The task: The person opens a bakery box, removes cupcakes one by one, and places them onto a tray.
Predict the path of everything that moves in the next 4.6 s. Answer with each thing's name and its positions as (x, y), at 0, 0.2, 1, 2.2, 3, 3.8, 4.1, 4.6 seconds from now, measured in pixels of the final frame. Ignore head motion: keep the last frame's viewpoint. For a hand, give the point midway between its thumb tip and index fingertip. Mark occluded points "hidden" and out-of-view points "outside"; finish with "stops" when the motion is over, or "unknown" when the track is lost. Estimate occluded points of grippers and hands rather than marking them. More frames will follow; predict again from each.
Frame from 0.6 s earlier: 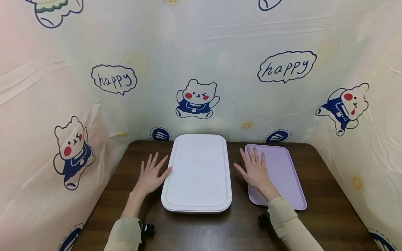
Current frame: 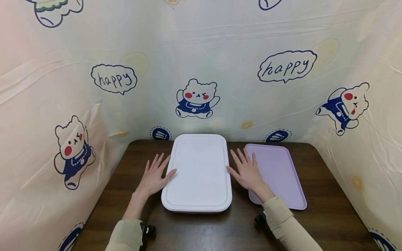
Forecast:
white rectangular box lid: (198, 171) (198, 171) (198, 171) (198, 171) (193, 169) (180, 170) (174, 170) (167, 171)
right hand: (224, 159) (220, 161) (214, 165) (212, 166) (205, 165) (194, 166) (188, 166) (180, 165)

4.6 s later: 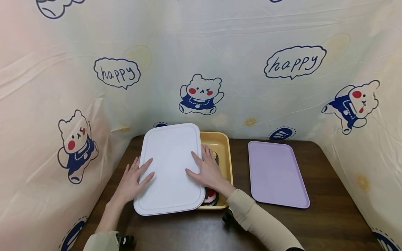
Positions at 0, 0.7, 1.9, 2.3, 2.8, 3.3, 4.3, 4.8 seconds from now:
white rectangular box lid: (170, 167) (153, 169) (139, 176) (139, 178) (145, 183) (148, 180) (152, 177) (152, 177)
left hand: (147, 167) (129, 166) (116, 170) (117, 172) (124, 175) (128, 174) unknown
right hand: (183, 161) (165, 164) (151, 169) (152, 173) (154, 174) (155, 173) (161, 171) (160, 171)

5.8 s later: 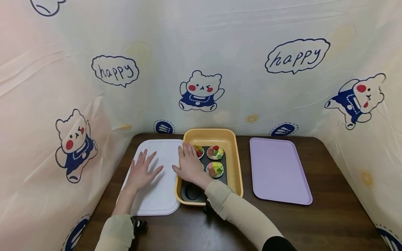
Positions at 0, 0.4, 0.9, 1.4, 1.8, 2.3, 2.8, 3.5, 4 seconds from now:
cupcake with red, green and yellow toppings: (215, 153) (215, 153) (215, 153) (215, 153) (215, 153) (216, 149) (215, 149) (216, 148) (219, 141)
left hand: (153, 160) (158, 158) (170, 163) (181, 180) (185, 183) unknown
right hand: (169, 157) (176, 155) (189, 150) (205, 148) (206, 150) (206, 153) (207, 155) (208, 154) (208, 146)

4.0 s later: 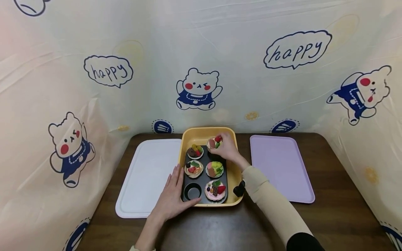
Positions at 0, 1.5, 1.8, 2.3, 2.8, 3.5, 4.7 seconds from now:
cupcake with red, green and yellow toppings: (215, 144) (226, 138) (232, 138) (241, 139) (256, 141) (275, 144) (287, 144)
right hand: (207, 145) (218, 137) (223, 137) (232, 137) (247, 140) (268, 143) (281, 142)

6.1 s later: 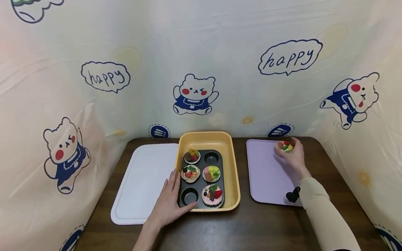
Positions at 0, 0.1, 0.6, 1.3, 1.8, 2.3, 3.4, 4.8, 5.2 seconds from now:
pink cupcake with yellow-green toppings: (211, 174) (211, 174) (211, 174) (211, 174) (211, 174) (211, 174) (212, 173) (213, 163) (213, 160)
right hand: (280, 144) (278, 143) (257, 144) (220, 160) (207, 167) (205, 172) (204, 175) (203, 164) (204, 160)

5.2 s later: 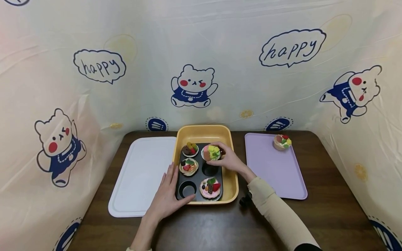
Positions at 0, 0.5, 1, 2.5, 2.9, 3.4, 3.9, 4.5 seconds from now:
pink cupcake with yellow-green toppings: (212, 153) (213, 151) (215, 148) (252, 137) (256, 138) (256, 141) stops
right hand: (203, 154) (204, 151) (207, 148) (244, 136) (249, 137) (249, 140) stops

